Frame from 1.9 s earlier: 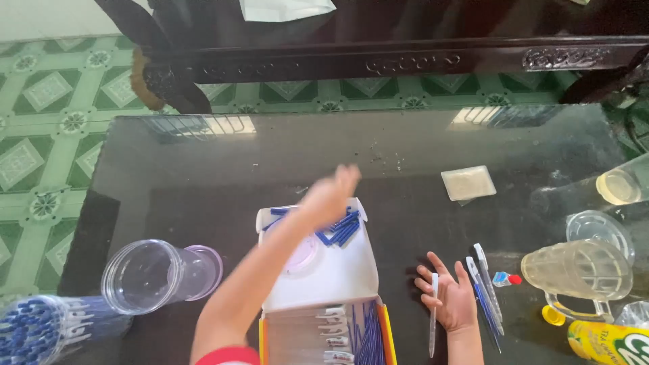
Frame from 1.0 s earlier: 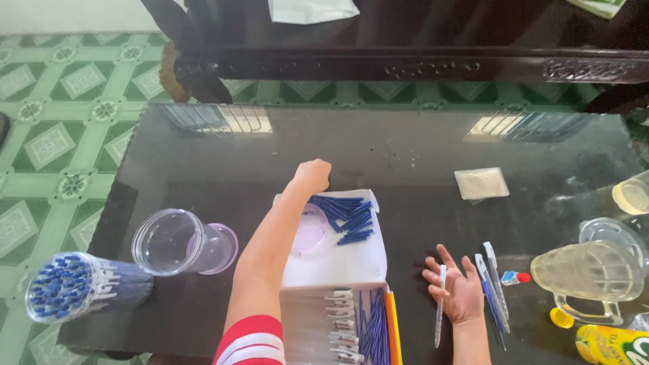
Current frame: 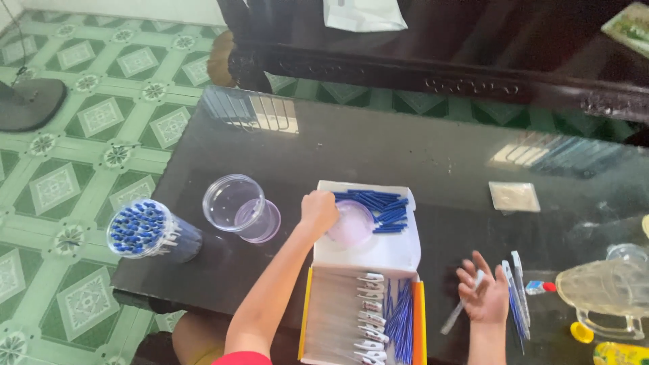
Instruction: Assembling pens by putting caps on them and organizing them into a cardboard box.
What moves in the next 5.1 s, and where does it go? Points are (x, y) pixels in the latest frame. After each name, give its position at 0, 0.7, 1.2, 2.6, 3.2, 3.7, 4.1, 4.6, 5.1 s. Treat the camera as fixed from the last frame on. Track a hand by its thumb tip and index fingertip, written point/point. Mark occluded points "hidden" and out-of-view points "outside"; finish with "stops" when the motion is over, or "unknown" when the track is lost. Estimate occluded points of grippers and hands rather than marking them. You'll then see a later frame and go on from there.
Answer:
white and yellow cardboard box: (364, 270) (362, 270) (361, 270) (359, 269) (361, 273) (359, 274) (358, 278) stops
round pink plastic lid: (351, 223) (355, 237) (360, 240) (354, 238) (355, 237) (348, 239) (341, 235) (333, 240) (334, 238)
clear pen barrel with white clip: (462, 302) (411, 290) (419, 292) (416, 290) (416, 295) (414, 290) (405, 284) stops
left hand: (328, 206)/(328, 209) (319, 205)/(322, 208) (331, 228)/(329, 219) (325, 243)/(325, 224) (322, 268)/(323, 262) (314, 272)/(316, 270) (318, 275)/(318, 273) (312, 278)/(316, 279) (321, 259)/(327, 260)
right hand: (497, 261)/(474, 252) (365, 266)/(361, 253) (366, 264)/(365, 261) (364, 259)/(360, 256) (364, 257)/(359, 253) (364, 259)/(357, 255) (354, 256)/(349, 253) (348, 256)/(344, 255) (348, 256)/(345, 253)

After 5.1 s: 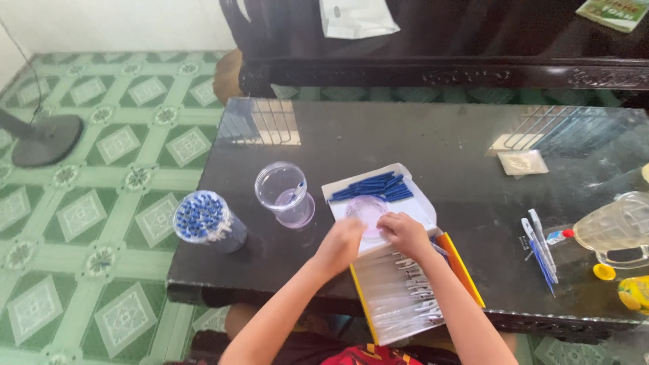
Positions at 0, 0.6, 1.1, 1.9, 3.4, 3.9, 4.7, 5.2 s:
left hand: (359, 233)/(364, 234) (358, 206)/(362, 207) (333, 202)/(328, 198) (330, 203)/(329, 202) (331, 192)/(324, 176) (331, 198)/(322, 182) (332, 207)/(329, 197) (331, 205)/(329, 197)
right hand: (381, 230)/(378, 228) (383, 229)/(380, 229) (383, 230)/(379, 230) (382, 232)/(378, 231) (379, 226)/(366, 225) (419, 188)/(424, 171) (411, 193)/(410, 182) (413, 190)/(410, 180)

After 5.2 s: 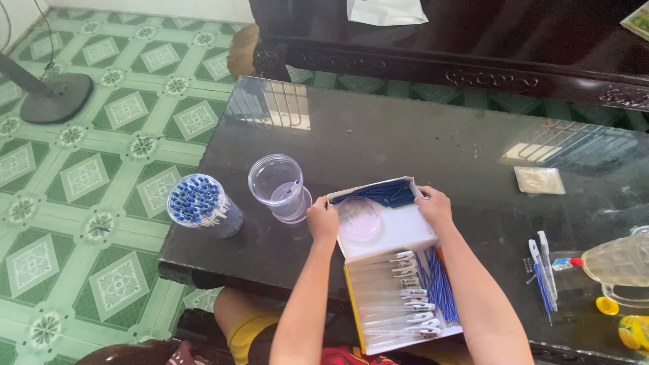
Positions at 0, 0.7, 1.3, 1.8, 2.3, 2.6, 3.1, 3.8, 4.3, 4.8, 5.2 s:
clear pen barrel with white clip: hidden hidden (450, 253) (496, 266) (496, 272) (498, 269) (412, 320) (382, 316) (391, 323) stops
thin blue ink refill: hidden hidden hidden hidden hidden hidden hidden (439, 268) (445, 287) (442, 287) (419, 296)
left hand: (328, 205)/(327, 196) (336, 195)/(338, 188) (345, 188)/(343, 173) (365, 197)/(367, 190) (395, 202)/(395, 201) (408, 215)/(409, 212) (415, 346)/(417, 344) (376, 337)/(391, 331) (383, 338)/(395, 333) (383, 337)/(396, 330) (387, 336)/(398, 309)
right hand: (415, 198)/(414, 187) (425, 205)/(425, 194) (425, 195)/(430, 190) (523, 247)/(527, 242) (559, 272)/(547, 258) (568, 272)/(552, 262) (437, 273)/(440, 273) (440, 281)/(440, 276) (436, 296)/(431, 291) (432, 295)/(425, 293) (407, 307)/(409, 311)

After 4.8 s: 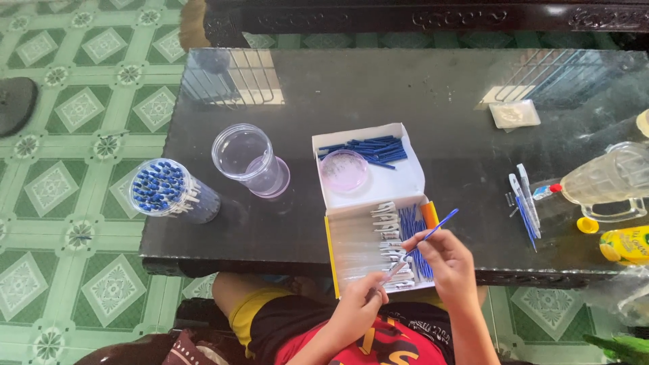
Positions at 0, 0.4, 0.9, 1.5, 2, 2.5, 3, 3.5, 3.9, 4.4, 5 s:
clear pen barrel with white clip: (386, 278) (386, 277) (385, 272) (369, 272) (336, 257) (336, 270) (378, 259) (378, 258) (380, 265) (383, 266) (385, 268)
thin blue ink refill: (430, 233) (410, 246) (413, 247) (388, 249) (339, 229) (337, 222) (388, 234) hidden hidden hidden hidden
blue pen plunger cap: hidden hidden hidden hidden (389, 157) (388, 166) (412, 205) (407, 217) (401, 233) (404, 233) (391, 256)
left hand: (380, 291)/(392, 283) (383, 289)/(391, 262) (385, 283)/(391, 260) (374, 274)/(384, 260) (334, 255)/(339, 238) (333, 250)/(337, 232) (373, 262)/(383, 245) (373, 261)/(384, 244) (381, 265)/(382, 245) (382, 265)/(383, 253) (381, 268)/(374, 270)
right hand: (421, 243)/(414, 242) (400, 259)/(402, 262) (399, 261)/(397, 256) (383, 232)/(382, 231) (391, 164)/(389, 153) (401, 171)/(399, 167) (405, 217)/(399, 211) (400, 228)/(396, 222) (393, 244)/(388, 248) (398, 247)/(420, 206) (394, 265)/(393, 254)

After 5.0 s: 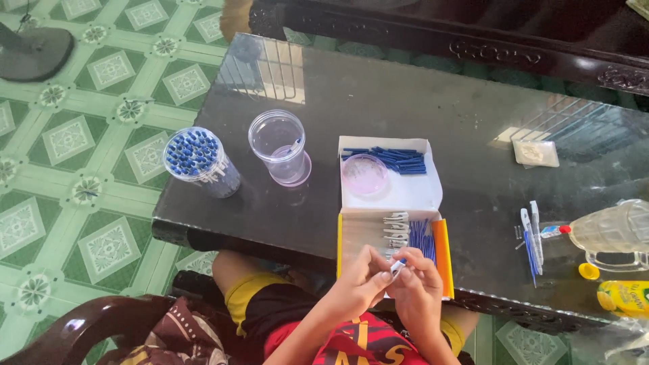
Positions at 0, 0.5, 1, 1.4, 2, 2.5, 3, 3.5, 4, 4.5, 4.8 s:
clear pen barrel with white clip: (391, 274) (398, 272) (397, 246) (375, 226) (282, 100) (288, 152) stops
blue pen plunger cap: (402, 263) (411, 259) (417, 229) (395, 204) (289, 78) hidden hidden hidden hidden hidden hidden
thin blue ink refill: hidden hidden hidden hidden hidden hidden hidden hidden (437, 241) (455, 249) (447, 249)
left hand: (390, 272)/(383, 272) (396, 275)/(395, 268) (373, 271)/(384, 260) (347, 258)/(347, 244) (286, 267)/(283, 263) (288, 257)/(290, 253) (360, 255)/(364, 244) (362, 249)/(363, 248) (359, 254)/(356, 228) (360, 257)/(369, 248) (357, 259)/(366, 250)
right hand: (404, 271)/(405, 261) (408, 269)/(410, 255) (413, 250)/(422, 220) (373, 228)/(376, 210) (284, 96)/(288, 57) (389, 169)/(388, 167) (413, 251)/(422, 241) (418, 254)/(425, 249) (439, 241)/(438, 239) (471, 255)/(461, 252) (468, 254)/(457, 251)

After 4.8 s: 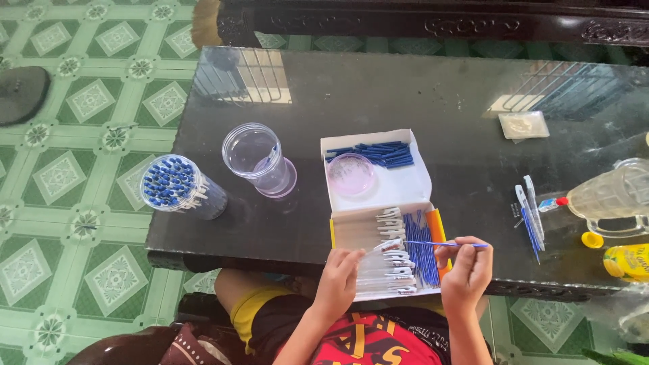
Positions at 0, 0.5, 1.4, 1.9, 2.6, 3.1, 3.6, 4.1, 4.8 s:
clear pen barrel with white clip: (374, 251) (338, 250) (327, 247) (332, 245) (334, 241) (341, 244) (345, 245) (352, 246) (355, 249)
thin blue ink refill: (446, 243) (371, 162) (361, 167) (361, 162) (366, 202) (377, 217) (414, 214) (411, 214) (405, 221)
left hand: (356, 265)/(364, 254) (324, 266)/(332, 256) (319, 265)/(325, 257) (324, 263)/(331, 255) (326, 261)/(333, 253) (328, 265)/(336, 257) (334, 265)/(340, 254) (338, 266)/(345, 256) (339, 267)/(347, 256)
right hand: (469, 246)/(457, 244) (368, 165)/(372, 165) (372, 174)/(373, 174) (362, 164)/(362, 161) (356, 208)/(346, 200) (361, 219)/(354, 213) (434, 196)/(399, 212) (436, 194)/(402, 214) (439, 195)/(405, 220)

